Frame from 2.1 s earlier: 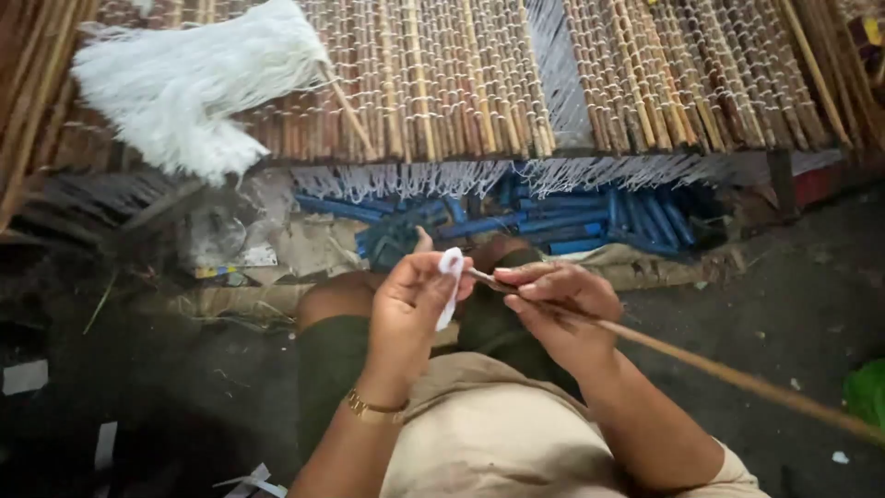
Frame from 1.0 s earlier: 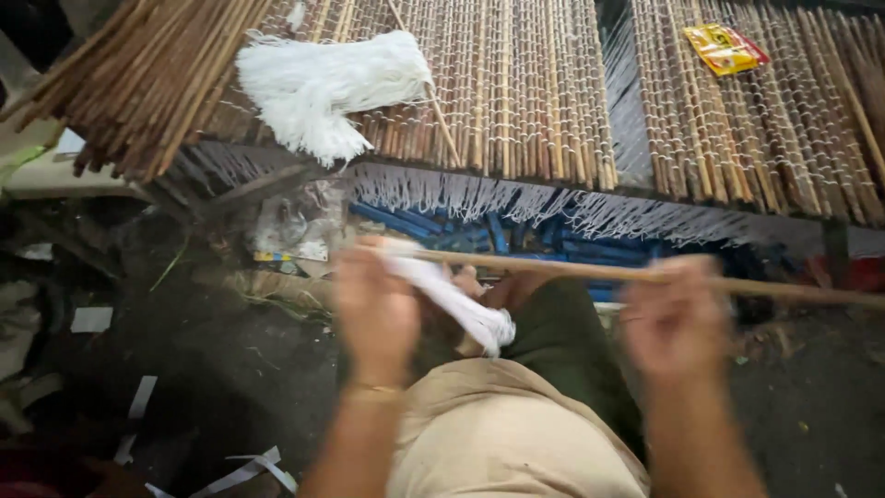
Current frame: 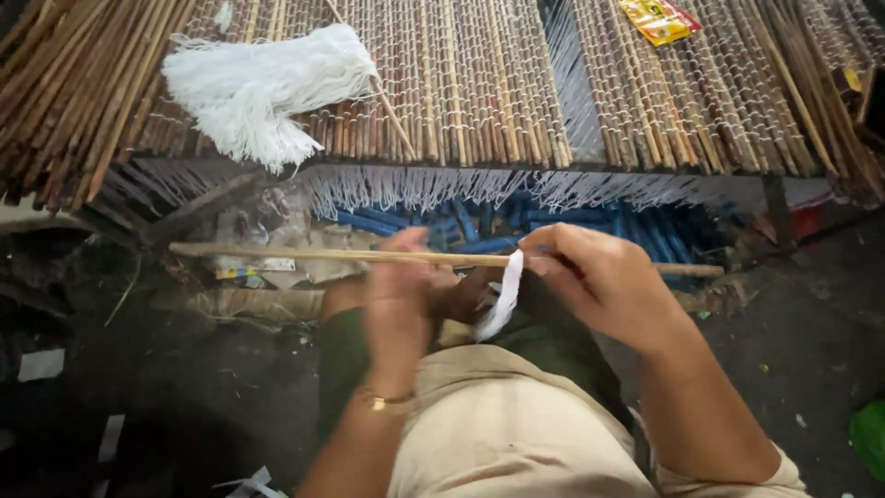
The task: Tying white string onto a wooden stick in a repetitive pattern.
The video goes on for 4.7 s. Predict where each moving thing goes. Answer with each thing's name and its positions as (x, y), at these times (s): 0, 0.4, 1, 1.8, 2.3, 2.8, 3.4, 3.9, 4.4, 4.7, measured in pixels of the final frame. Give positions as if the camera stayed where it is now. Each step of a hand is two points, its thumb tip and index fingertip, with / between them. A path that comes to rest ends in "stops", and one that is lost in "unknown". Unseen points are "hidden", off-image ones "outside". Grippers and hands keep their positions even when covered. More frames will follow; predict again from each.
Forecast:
long wooden stick: (449, 259) (426, 256) (418, 245) (395, 258) (368, 236) (380, 239) (410, 245) (389, 253) (393, 248) (405, 247)
small bunch of white string loops: (505, 293) (489, 279) (477, 287) (484, 292) (488, 289) (488, 285) (480, 290) (487, 292) (493, 288) (487, 292)
left hand: (418, 259)/(420, 229) (476, 279)/(486, 274) (414, 263)/(444, 268) (458, 286)/(468, 286) (491, 297)/(495, 284) (483, 289)/(477, 282) (437, 268)/(450, 267) (452, 274)/(457, 255) (500, 287)/(479, 281) (468, 275)/(475, 272)
right hand: (535, 261)/(525, 251) (521, 264)/(523, 253) (512, 270)/(528, 269) (494, 272)/(508, 273) (514, 268)/(501, 273) (521, 270)/(502, 268) (510, 275)/(511, 265) (532, 272)/(515, 268) (526, 281)/(510, 271) (531, 279)/(516, 271)

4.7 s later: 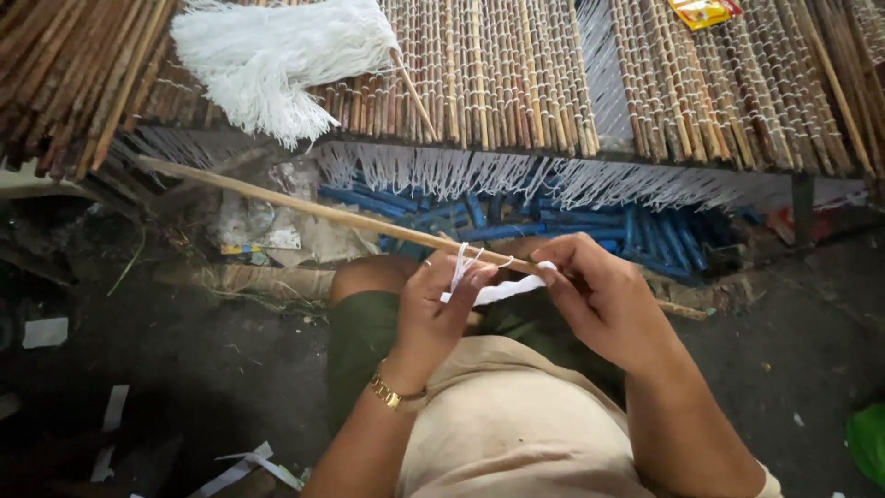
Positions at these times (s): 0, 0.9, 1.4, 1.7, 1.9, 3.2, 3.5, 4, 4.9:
long wooden stick: (422, 238) (419, 230) (502, 229) (573, 160) (602, 95) (352, 203) (351, 202) (327, 196) (340, 196)
small bunch of white string loops: (506, 289) (505, 290) (496, 272) (570, 243) (642, 209) (509, 276) (512, 273) (513, 280) (505, 274)
left hand: (486, 270)/(493, 267) (418, 245)/(431, 277) (314, 231)/(319, 213) (340, 240)/(366, 268) (346, 249)/(364, 259) (521, 285)/(490, 284) (505, 261)/(498, 272) (527, 278)/(525, 276) (465, 254)/(467, 236)
right hand: (553, 277)/(538, 269) (523, 268)/(509, 261) (573, 249)/(573, 242) (673, 188)/(666, 184) (726, 154)/(719, 149) (551, 264)/(535, 254) (555, 261)/(538, 252) (545, 264)/(538, 255) (543, 260)/(544, 254)

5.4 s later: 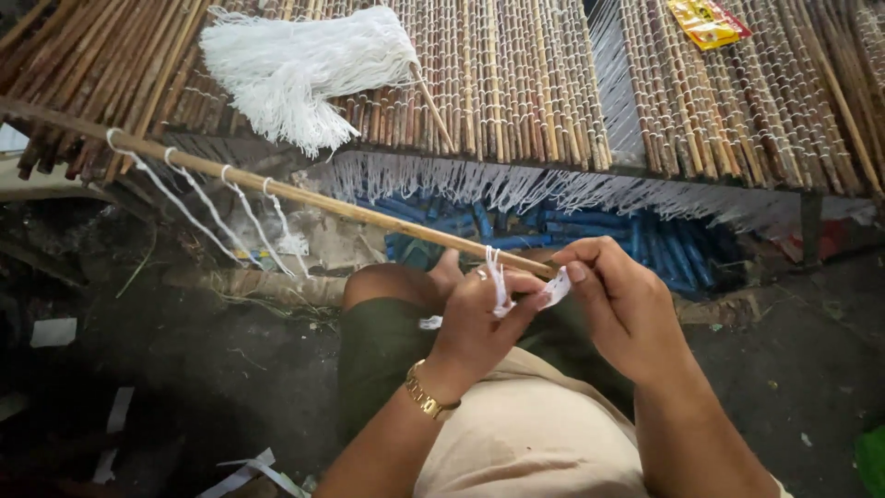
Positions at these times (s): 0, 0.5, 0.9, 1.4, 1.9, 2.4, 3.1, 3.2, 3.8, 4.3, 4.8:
long wooden stick: (346, 210) (348, 218) (340, 217) (350, 202) (433, 212) (493, 111) (345, 188) (344, 188) (346, 189) (341, 196) (331, 211)
small bunch of white string loops: (552, 290) (519, 288) (520, 285) (522, 298) (502, 272) (629, 240) (555, 285) (553, 287) (531, 286) (531, 279) (534, 293)
left hand: (532, 287)/(531, 287) (483, 272)/(486, 273) (468, 267)/(458, 269) (419, 244)/(437, 265) (346, 229)/(359, 229) (408, 255)/(419, 262) (545, 292)/(541, 293) (538, 289)/(542, 288) (486, 253)/(492, 256) (485, 255)/(497, 267) (515, 269)/(506, 279)
right hand: (578, 267)/(559, 266) (588, 279)/(575, 282) (578, 278)/(572, 282) (556, 273)/(550, 263) (587, 253)/(589, 245) (687, 188)/(685, 177) (586, 273)/(569, 258) (574, 275)/(567, 259) (583, 270)/(578, 258) (576, 269)/(573, 260) (549, 275)/(558, 264)

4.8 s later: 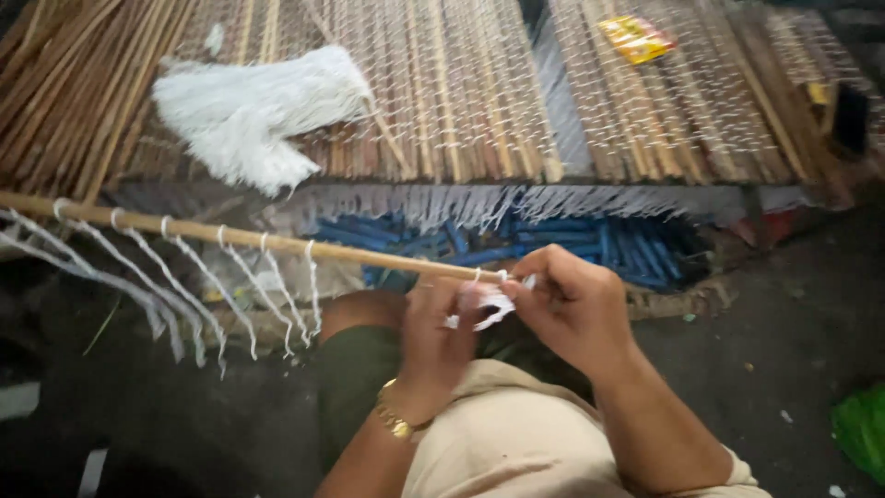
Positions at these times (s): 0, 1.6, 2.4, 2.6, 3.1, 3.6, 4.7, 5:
long wooden stick: (290, 245) (281, 232) (261, 190) (281, 198) (349, 146) (313, 185) (283, 184) (277, 172)
small bunch of white string loops: (495, 304) (506, 289) (491, 294) (474, 301) (500, 274) (518, 265) (521, 281) (506, 285)
left hand: (475, 283)/(467, 293) (426, 276)/(442, 303) (424, 253)/(440, 283) (353, 248)/(366, 256) (367, 284)/(386, 308) (516, 282)/(506, 261) (500, 275)/(518, 276) (527, 293)/(517, 273)
right hand: (508, 286)/(515, 274) (532, 283)/(527, 285) (513, 267)/(494, 243) (518, 260)/(510, 249) (570, 209)/(566, 201) (560, 245)/(543, 237) (563, 255)/(542, 250) (557, 262)/(546, 248)

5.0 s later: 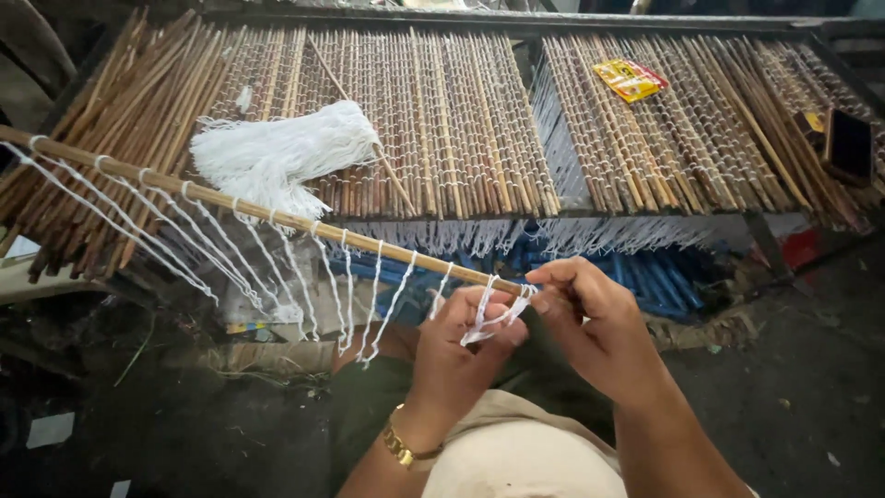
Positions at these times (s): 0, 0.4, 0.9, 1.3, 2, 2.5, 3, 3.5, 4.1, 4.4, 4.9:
long wooden stick: (290, 221) (273, 224) (262, 236) (245, 248) (132, 340) (156, 305) (234, 281) (244, 280) (236, 224) (342, 154) (570, 51)
small bunch of white string loops: (498, 318) (510, 298) (501, 314) (486, 328) (535, 366) stops
left hand: (517, 326)/(508, 307) (507, 313)/(510, 314) (484, 295)/(503, 294) (459, 290)/(475, 284) (293, 330)/(314, 313) (427, 325)/(442, 320) (479, 321)/(485, 319) (494, 313)/(496, 328) (440, 300)/(462, 308) (436, 325)/(442, 349) (465, 340)/(469, 355)
right hand: (542, 297)/(533, 284) (527, 306)/(525, 281) (517, 297)/(516, 281) (524, 305)/(505, 299) unknown

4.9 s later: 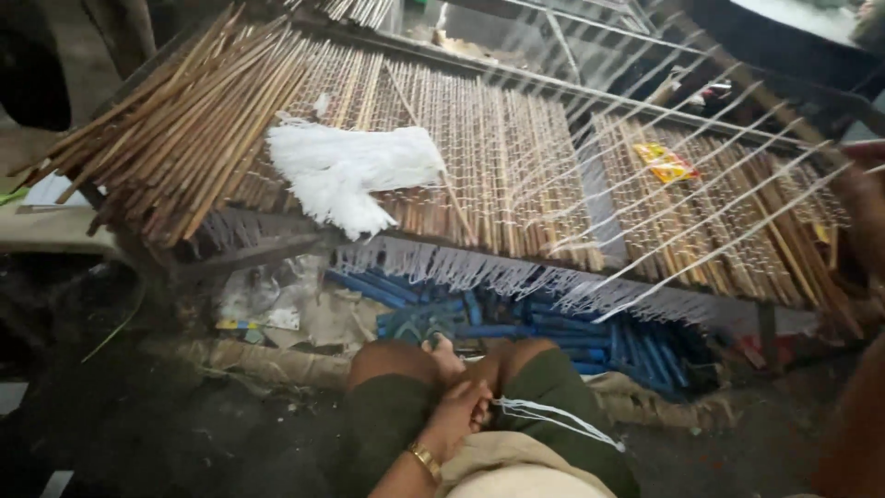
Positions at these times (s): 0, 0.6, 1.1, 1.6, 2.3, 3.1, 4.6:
long wooden stick: (670, 132) (804, 99) (819, 117) (615, 173) (614, 167) (610, 178) (606, 171)
left hand: (484, 379)/(486, 395) (474, 387)/(476, 398) stops

